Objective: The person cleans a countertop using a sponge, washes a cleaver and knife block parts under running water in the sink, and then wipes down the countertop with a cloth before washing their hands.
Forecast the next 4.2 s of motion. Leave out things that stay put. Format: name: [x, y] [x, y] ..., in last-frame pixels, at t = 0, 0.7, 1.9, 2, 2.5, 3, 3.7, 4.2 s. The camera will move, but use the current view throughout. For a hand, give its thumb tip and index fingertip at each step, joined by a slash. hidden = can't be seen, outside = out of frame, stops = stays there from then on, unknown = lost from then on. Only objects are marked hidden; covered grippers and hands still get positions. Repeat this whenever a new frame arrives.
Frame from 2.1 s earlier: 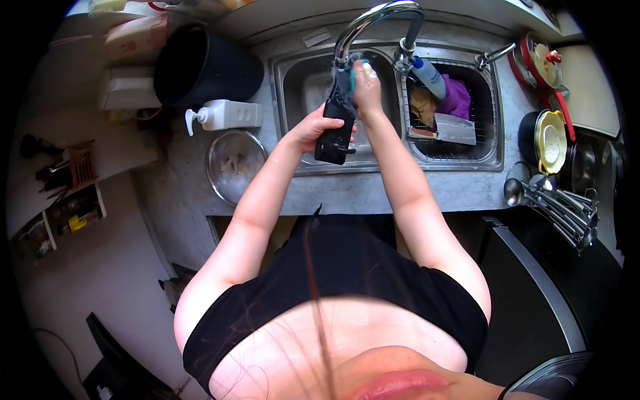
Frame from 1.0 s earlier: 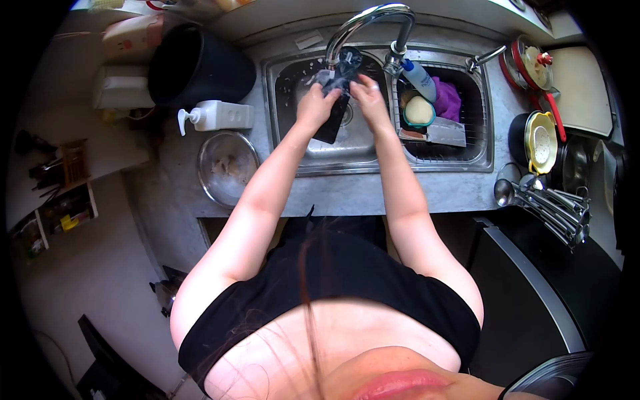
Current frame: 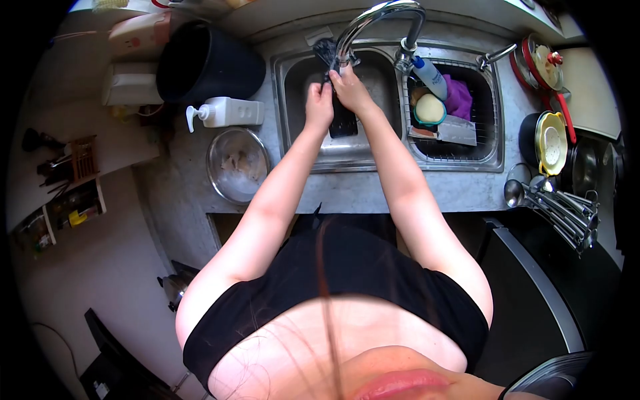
black plastic knife holder part: [335, 88] [335, 60] [310, 89] [312, 100] [303, 125] [320, 109] [333, 111] hidden
steel cleaver: [453, 131] [453, 131] [456, 133] [456, 133] [440, 161] [343, 103] [319, 77] [325, 82]
left hand: [327, 84]/[328, 90] [336, 59]/[328, 56] [317, 100]/[312, 80] [315, 112]/[313, 96] [302, 131]/[303, 120] [312, 118]/[307, 109] [332, 102]/[331, 100] [343, 101]/[344, 98]
right hand: [332, 73]/[341, 56] [346, 94]/[348, 76] [429, 126]/[430, 128] [435, 125]/[432, 127] [424, 179]/[425, 182] [365, 136]/[369, 139] [348, 107]/[357, 96] [352, 115]/[356, 109]

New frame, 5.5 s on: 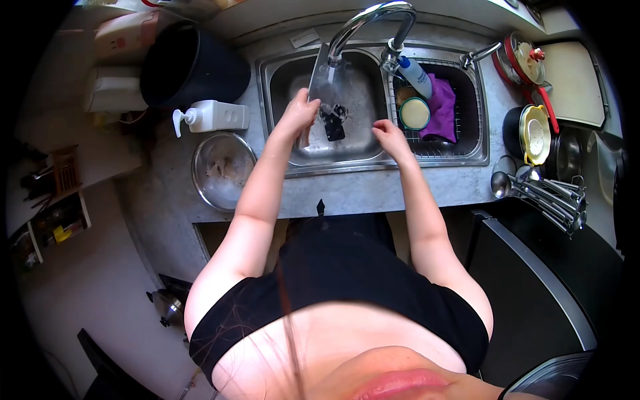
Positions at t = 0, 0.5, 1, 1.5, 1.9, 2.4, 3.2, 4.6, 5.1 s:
black plastic knife holder part: [333, 120] [327, 111] [321, 109] [324, 109] [325, 106] [335, 116] [337, 79] [329, 112] [385, 158]
round teal and yellow sponge: [415, 113] [415, 113] [415, 113] [415, 113] [415, 113] [415, 113] [415, 113] [416, 110] [468, 152]
steel cleaver: [322, 82] [302, 99] [315, 103] [319, 105] [320, 103] [320, 104] [330, 84] [319, 127] [395, 146]
left hand: [319, 101]/[314, 101] [300, 119]/[292, 118] [317, 121]/[310, 118] [321, 121]/[315, 116] [326, 128]/[317, 121] [325, 121]/[319, 121] [317, 82]/[328, 86] [309, 121]/[325, 126] [362, 165]/[358, 150]
right hand: [372, 129]/[373, 124] [332, 137]/[332, 129] [346, 136]/[348, 130] [354, 139]/[355, 134] [357, 139]/[358, 134] [367, 133]/[366, 128] [403, 113]/[398, 108] [419, 117]/[421, 103] [467, 154]/[482, 147]

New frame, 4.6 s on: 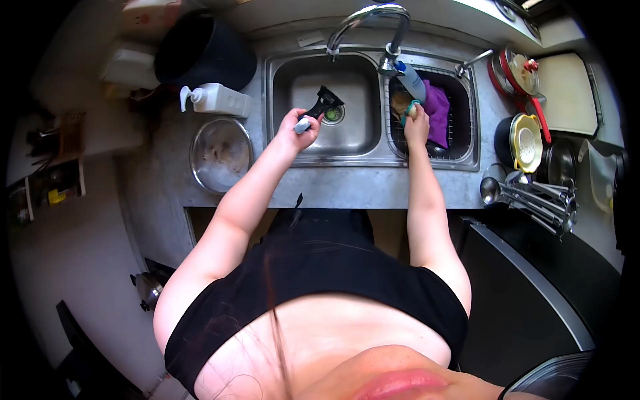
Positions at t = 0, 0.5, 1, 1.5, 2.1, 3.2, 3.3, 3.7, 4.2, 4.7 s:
black plastic knife holder part: [324, 103] [372, 146] [448, 186] [437, 176] stops
round teal and yellow sponge: [409, 112] [457, 152] [508, 194] [437, 133] [404, 128] stops
steel cleaver: [313, 113] [380, 130] [446, 187] [436, 177] stops
purple and black cloth: [436, 113] [436, 113] [436, 113] [436, 113] [437, 114] [318, 72] [319, 70] [321, 75] [329, 69] [326, 76]
left hand: [305, 110]/[320, 117] [350, 151]/[348, 138] [418, 198]/[425, 188] [410, 183]/[416, 160] [270, 161]/[264, 145] [317, 58]/[326, 60] [317, 55]/[330, 57] [318, 55]/[331, 61] [331, 58]/[330, 70] [306, 58]/[308, 56]
right hand: [411, 119]/[414, 106] [454, 153]/[470, 147] [498, 195]/[518, 198] [434, 138]/[443, 121] [441, 94]/[440, 95] [361, 75]/[369, 66] [348, 64]/[351, 62] [328, 63]/[331, 65] [337, 61]/[335, 69] [363, 69]/[358, 75]

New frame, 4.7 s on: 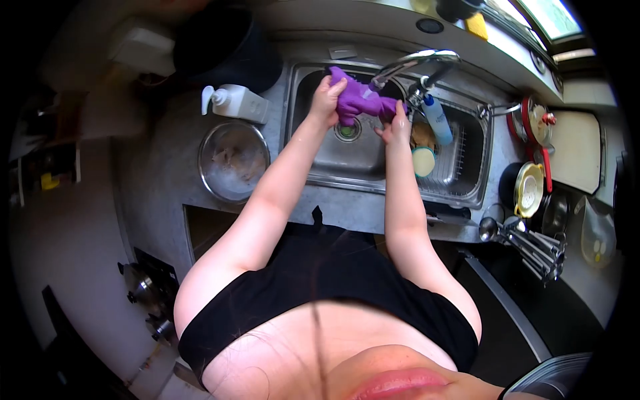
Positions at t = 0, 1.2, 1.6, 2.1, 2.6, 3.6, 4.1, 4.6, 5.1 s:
purple and black cloth: [360, 100] [373, 98] [363, 98] [362, 98] [361, 91] [367, 109] [339, 108] [353, 117] [359, 128]
left hand: [346, 79]/[347, 77] [369, 88]/[363, 86] [356, 80]/[359, 84] [359, 86]/[360, 80] [368, 88]/[360, 84] [355, 96]/[351, 71] [336, 110]/[338, 84] [325, 117]/[318, 99] [367, 150]/[378, 95]
right hand: [397, 100]/[388, 102] [386, 86]/[370, 87] [368, 87]/[368, 88] [380, 98]/[379, 95] [370, 89]/[368, 91] [375, 102]/[373, 90] [400, 109]/[407, 101] [375, 113]/[381, 105] [370, 117]/[376, 97]

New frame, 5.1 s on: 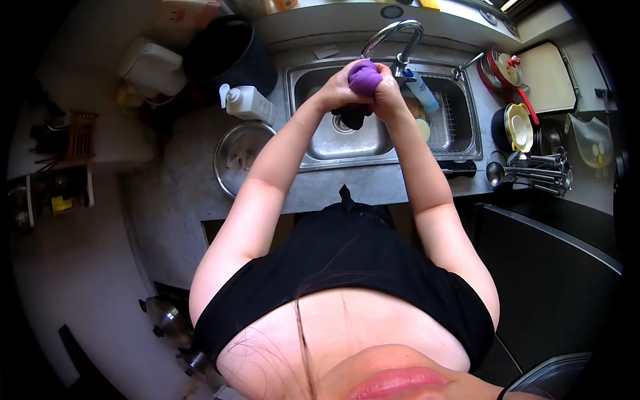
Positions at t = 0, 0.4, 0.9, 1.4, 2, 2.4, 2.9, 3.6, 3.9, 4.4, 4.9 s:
purple and black cloth: [360, 88] [357, 81] [386, 100] [369, 86] [374, 89] [366, 112] [358, 134] [167, 258] [162, 275] [164, 275] [134, 282]
left hand: [371, 103]/[367, 62] [365, 89]/[368, 58] [393, 121]/[391, 105] [359, 65]/[371, 68] [391, 98]/[388, 96] [374, 117]/[377, 115] [369, 126]/[367, 121] [167, 266]/[155, 252] [165, 290]/[156, 279] [163, 291]/[161, 287] [125, 304]/[123, 304]
right hand: [366, 77]/[366, 64] [397, 78]/[370, 81] [388, 81]/[377, 74] [377, 83]/[377, 78] [364, 125]/[365, 122] [343, 130]/[344, 129] [357, 160]/[356, 159] [167, 256]/[172, 250] [155, 261]/[161, 260] [151, 256]/[158, 251] [116, 252]/[119, 247]

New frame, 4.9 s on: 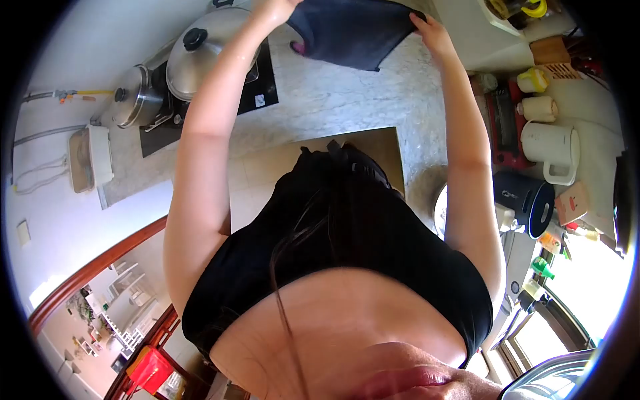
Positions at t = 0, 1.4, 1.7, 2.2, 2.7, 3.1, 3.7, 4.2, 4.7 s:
purple and black cloth: [350, 30] [333, 98] [322, 68] [310, 4] outside outside [406, 1] [416, 19] [422, 72]
left hand: outside [329, 109]/[326, 91] [320, 76]/[314, 59] [309, 8]/outside outside outside outside [419, 19]/[422, 14] [422, 78]/[431, 70]
right hand: [413, 18]/[410, 20] [339, 110]/[332, 91] [329, 78]/[321, 61] [315, 6]/outside outside outside outside [423, 29]/[428, 22] [425, 88]/[434, 81]

